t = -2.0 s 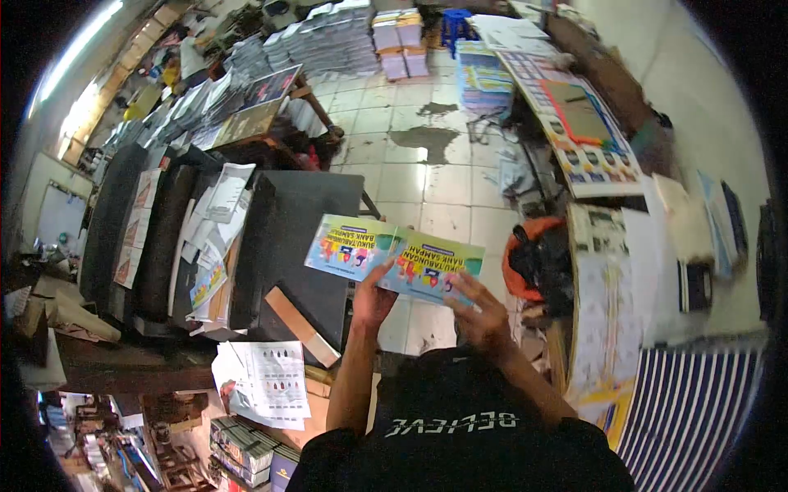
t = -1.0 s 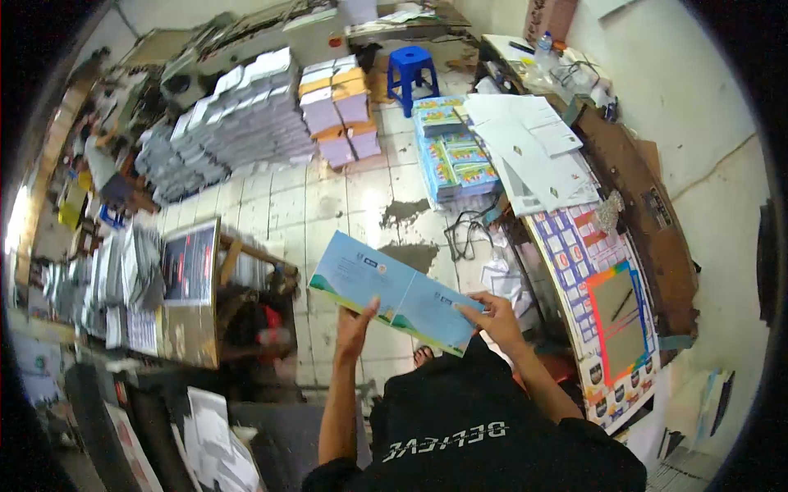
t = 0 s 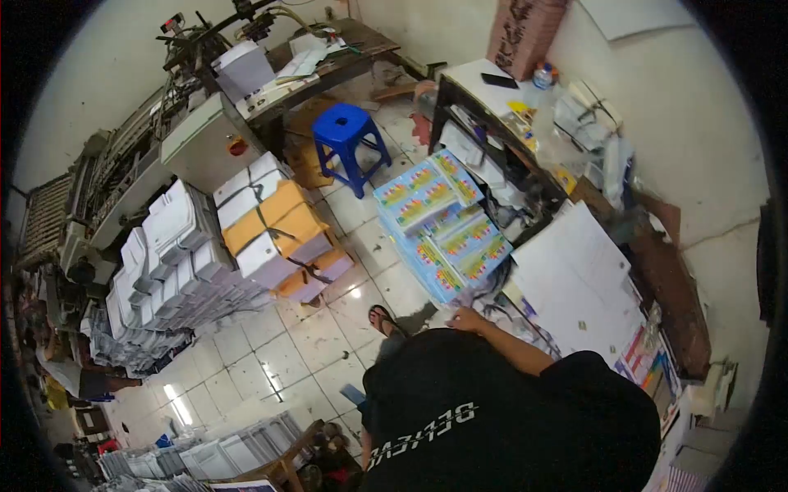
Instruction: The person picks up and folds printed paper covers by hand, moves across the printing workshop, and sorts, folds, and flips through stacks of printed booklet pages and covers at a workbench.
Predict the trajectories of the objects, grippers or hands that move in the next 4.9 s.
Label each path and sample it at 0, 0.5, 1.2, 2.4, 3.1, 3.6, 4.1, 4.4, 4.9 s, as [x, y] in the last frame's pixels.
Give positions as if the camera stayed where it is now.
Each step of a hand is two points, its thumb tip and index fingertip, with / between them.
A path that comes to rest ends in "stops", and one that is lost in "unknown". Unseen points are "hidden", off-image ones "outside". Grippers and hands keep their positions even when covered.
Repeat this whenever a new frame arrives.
light blue printed cover sheet: [353, 395] [283, 267] [340, 358] [314, 158] [311, 163] [322, 161] [324, 161] [315, 157] [320, 155]
light blue printed cover sheet with white margin: [408, 187] [408, 187] [408, 187] [361, 147] [339, 150] [338, 154] [339, 151] [339, 157] [345, 146]
left hand: [366, 402]/[363, 402] [284, 273]/[285, 281] [354, 359]/[356, 367] [306, 154]/[312, 153] [303, 162]/[305, 163] [317, 157]/[316, 162] [324, 152]/[317, 158] stops
right hand: [448, 325]/[453, 323] [406, 247]/[422, 251] [384, 222]/[406, 200] [404, 112]/[401, 108] [380, 119]/[382, 115] [380, 128]/[381, 123] [383, 121]/[386, 115] [382, 132]/[383, 124] [384, 122]/[386, 117]

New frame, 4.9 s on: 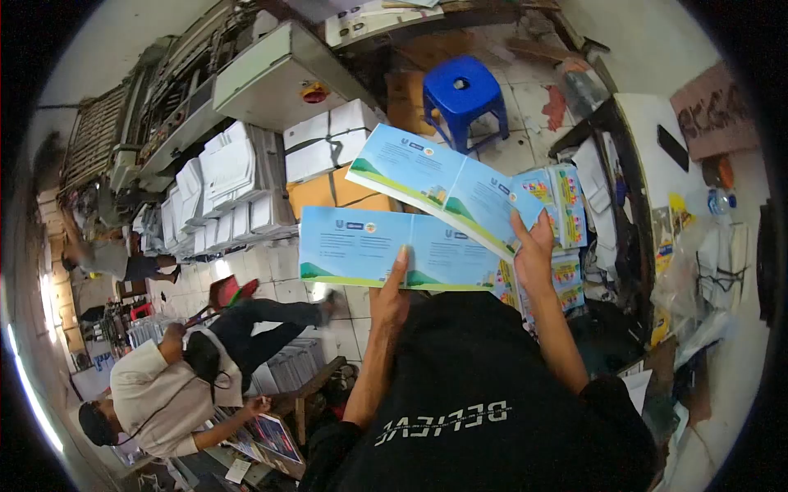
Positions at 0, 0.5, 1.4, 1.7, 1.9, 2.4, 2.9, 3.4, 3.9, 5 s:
light blue printed cover sheet: [400, 251] [405, 247] [417, 261] [422, 264] [424, 269] [419, 272] [425, 267] [430, 255] [417, 260] [370, 261]
light blue printed cover sheet with white margin: [449, 187] [532, 222] [468, 195] [472, 197] [472, 198] [465, 203] [472, 200] [473, 195] [479, 218] [528, 233]
left hand: [402, 256]/[400, 245] [395, 250]/[396, 237] [399, 260]/[408, 243] [405, 255]/[410, 224] [404, 257]/[413, 227] [400, 268]/[403, 237] [408, 264]/[410, 236] [412, 251]/[417, 229] [401, 252]/[410, 245] [360, 258]/[366, 251]
right hand: [513, 215]/[521, 197] [555, 227]/[559, 220] [550, 212]/[530, 205] [556, 220]/[532, 209] [557, 224]/[533, 212] [552, 227]/[529, 213] [556, 223]/[535, 211] [551, 216]/[533, 205] [528, 220]/[515, 219] [465, 323]/[466, 327]

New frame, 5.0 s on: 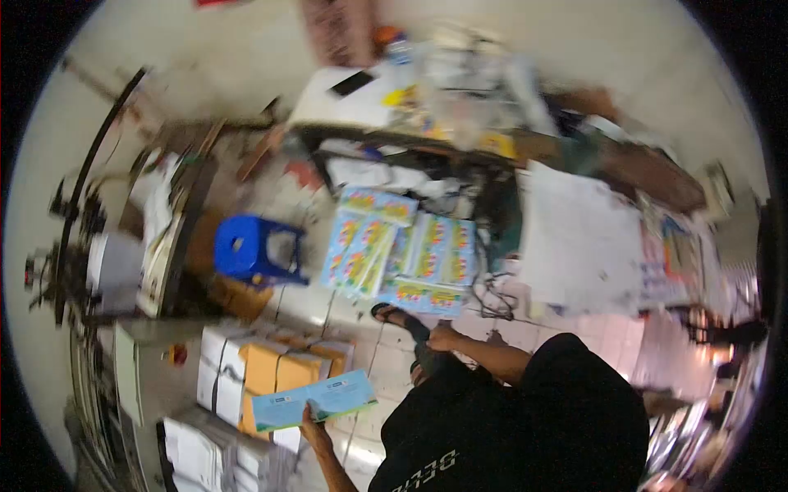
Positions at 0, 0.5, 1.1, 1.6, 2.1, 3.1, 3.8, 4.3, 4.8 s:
light blue printed cover sheet: [314, 401] [470, 379] [611, 346] [679, 337] [703, 348] [728, 372] [717, 371] [719, 417] [695, 476]
left hand: [305, 407]/[306, 400] [448, 393]/[442, 393] [607, 359]/[602, 349] [677, 342]/[675, 337] [700, 349]/[699, 345] [728, 371]/[727, 369] [719, 369]/[718, 366] [719, 416]/[719, 415] unknown
right hand: [425, 347]/[431, 347] [511, 409]/[513, 406] unknown

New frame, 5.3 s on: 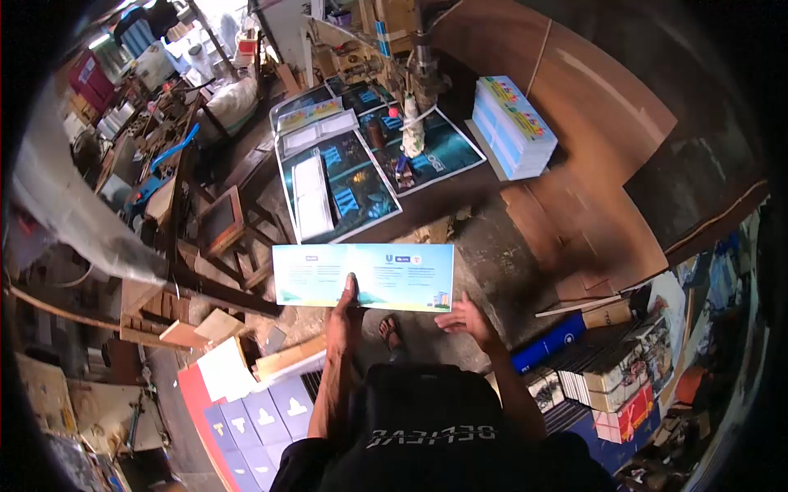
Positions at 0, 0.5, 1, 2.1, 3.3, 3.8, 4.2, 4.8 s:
light blue printed cover sheet: [363, 277] [324, 205] [338, 212] stops
light blue printed cover sheet with white margin: [517, 108] [517, 108] [517, 108] [580, 78] [515, 62] [518, 66] [514, 66] [501, 75]
left hand: [347, 295]/[351, 280] [316, 197]/[323, 197] [413, 192]/[407, 203] [535, 142]/[509, 124] [507, 87]/[509, 88] [522, 95]/[519, 88] [521, 94]/[518, 88] [509, 99]/[501, 93]
right hand: [461, 299]/[443, 313] [430, 163]/[435, 158] [541, 131]/[555, 121] [592, 57]/[589, 47] [534, 37]/[527, 33] [536, 43]/[530, 39] [531, 44]/[525, 39] [522, 49]/[514, 45]

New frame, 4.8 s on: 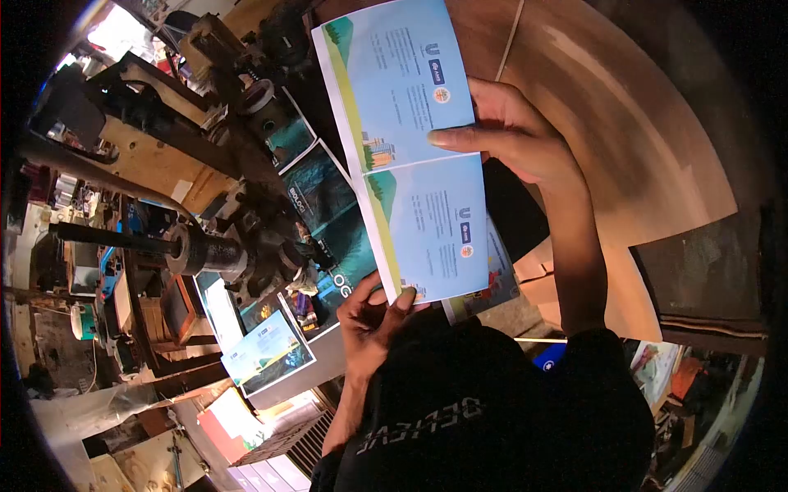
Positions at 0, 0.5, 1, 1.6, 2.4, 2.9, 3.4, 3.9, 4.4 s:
light blue printed cover sheet with white margin: [412, 160] [425, 167] [429, 170] [460, 249] [299, 349] [293, 340] [288, 343] [264, 345] [267, 352]
thin stack of colorful booklet covers: [200, 206] [200, 206] [200, 206] [200, 206] [200, 206] [200, 206] [202, 202] [117, 282] [112, 317]
left hand: [406, 296]/[394, 265] [409, 301]/[376, 255] [405, 307]/[378, 274] [372, 369]/[366, 341] [192, 301]/[188, 295] [198, 211]/[186, 191] [192, 218]/[191, 200] [117, 290]/[109, 279] [108, 324]/[98, 313]
right hand: [442, 148]/[423, 117] [449, 145]/[436, 109] [447, 192]/[445, 142] [478, 262]/[475, 217] [280, 352]/[272, 339] [251, 345]/[257, 336] [249, 338]/[255, 330] [224, 343]/[224, 329] [147, 322]/[122, 315]

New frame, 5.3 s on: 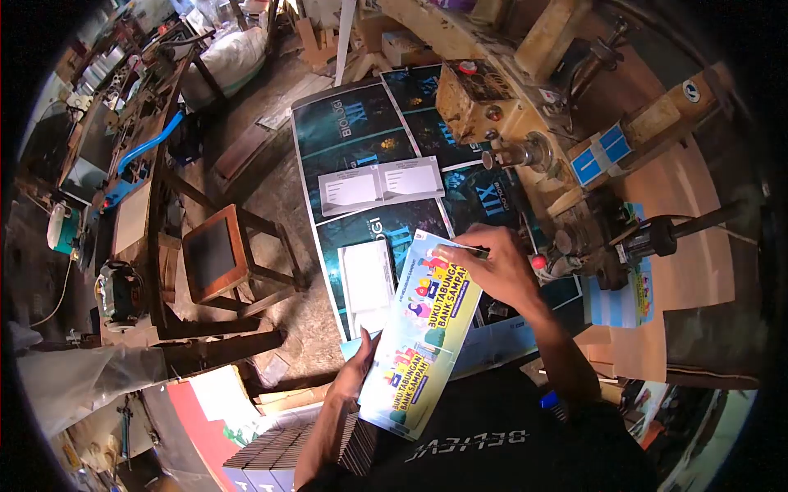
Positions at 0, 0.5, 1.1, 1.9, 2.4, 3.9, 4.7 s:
thin stack of colorful booklet covers: [419, 335] [397, 328] [325, 141] [353, 146] stops
blue cover sheet with a row of round logos: hidden [442, 327] [429, 262] [428, 265] [420, 308] [368, 334] [355, 365]
left hand: [372, 335]/[393, 325] [396, 328]/[400, 307] [328, 141]/[325, 124] [388, 299]/[388, 290] [388, 322]/[397, 298] [364, 353]/[354, 335] [328, 376]/[321, 352]
right hand: [449, 249]/[451, 249] [477, 247]/[486, 219] [489, 276]/[484, 262] [485, 308]/[473, 298] [487, 388]/[472, 391] [495, 364]/[492, 356] [501, 360]/[500, 348]

